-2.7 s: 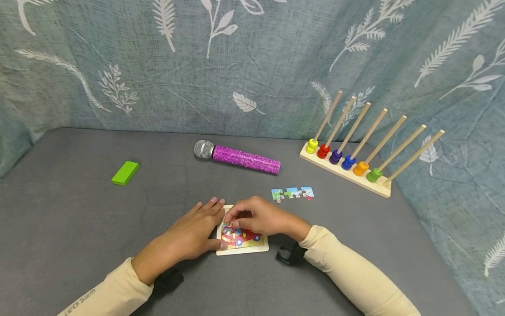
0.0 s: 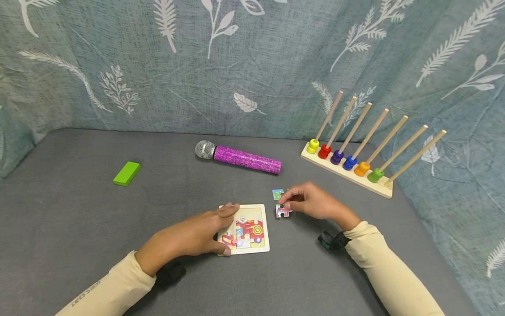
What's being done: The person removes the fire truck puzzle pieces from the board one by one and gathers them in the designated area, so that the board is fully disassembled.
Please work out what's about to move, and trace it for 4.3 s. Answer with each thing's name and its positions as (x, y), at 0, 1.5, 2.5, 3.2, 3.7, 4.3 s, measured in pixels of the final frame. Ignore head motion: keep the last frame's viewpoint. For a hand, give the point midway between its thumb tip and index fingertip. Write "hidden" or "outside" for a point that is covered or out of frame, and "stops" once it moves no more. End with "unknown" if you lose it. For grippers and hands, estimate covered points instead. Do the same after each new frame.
right hand: (273, 203) (255, 208) (237, 216) (235, 216) (235, 214) (236, 218)

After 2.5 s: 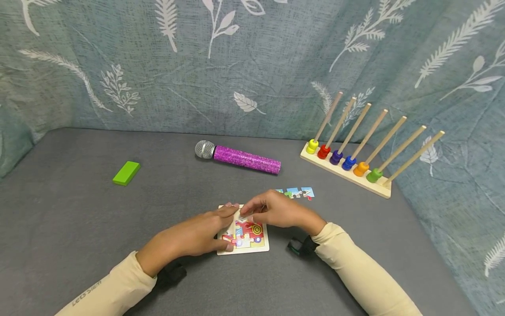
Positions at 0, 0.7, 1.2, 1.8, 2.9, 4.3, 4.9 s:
puzzle piece with red truck cab and blue side window: (242, 229) (242, 229) (243, 229) (244, 228) (251, 223) (284, 213) (294, 210)
right hand: (236, 215) (235, 215) (234, 213) (235, 218) (242, 213) (271, 201) (282, 199)

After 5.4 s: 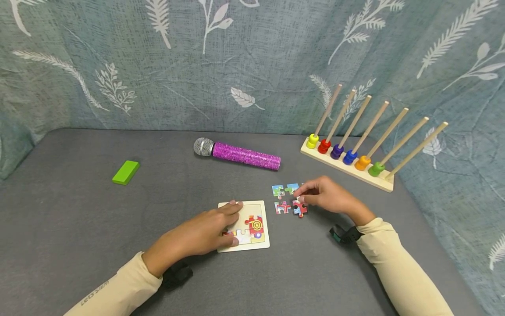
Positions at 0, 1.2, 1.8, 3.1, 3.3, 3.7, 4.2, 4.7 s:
right hand: (287, 196) (275, 199) (259, 207) (243, 218) stops

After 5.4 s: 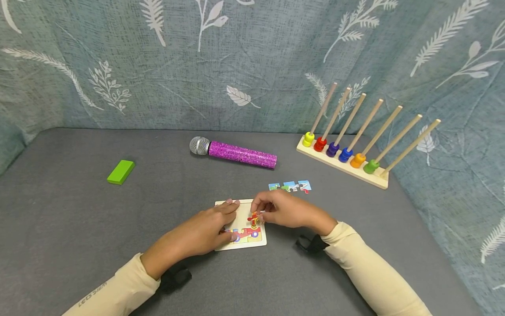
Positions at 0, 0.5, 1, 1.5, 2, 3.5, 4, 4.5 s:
red puzzle piece with yellow hose reel: (255, 219) (267, 209) (280, 202) (295, 199) (308, 202) stops
left hand: (229, 221) (228, 227) (223, 229) (221, 229) (221, 229) (222, 228) (220, 228) (217, 226)
right hand: (247, 213) (257, 204) (269, 195) (285, 193) (296, 195) (288, 193) (269, 207) (248, 218)

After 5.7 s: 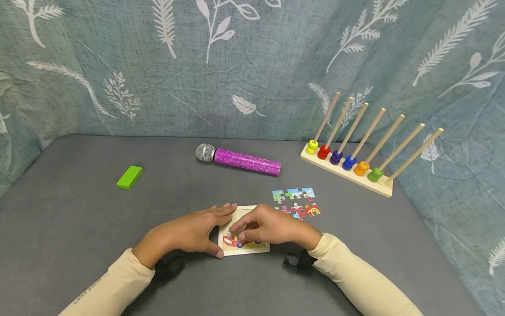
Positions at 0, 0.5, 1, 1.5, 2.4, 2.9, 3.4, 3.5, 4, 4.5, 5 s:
corner puzzle piece with truck front bumper: (229, 242) (229, 242) (230, 241) (231, 242) (244, 238) (259, 233) (275, 230) (279, 227) (288, 231) stops
right hand: (227, 234) (224, 233) (222, 234) (221, 235) (235, 227) (248, 224) (263, 220) (266, 219) (275, 221) (274, 222) (275, 215)

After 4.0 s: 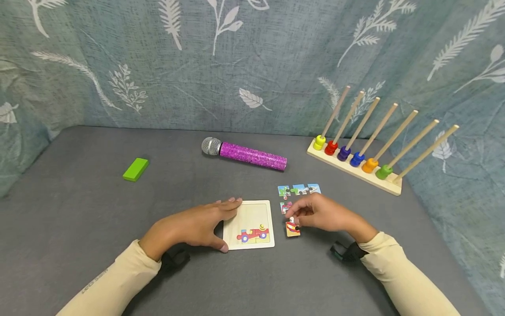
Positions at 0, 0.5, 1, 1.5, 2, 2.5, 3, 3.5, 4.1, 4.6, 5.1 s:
right hand: (281, 218) (279, 219) (281, 212) (271, 217) (256, 222) (243, 224) (242, 227) (242, 230) (238, 231) (238, 232) (244, 229)

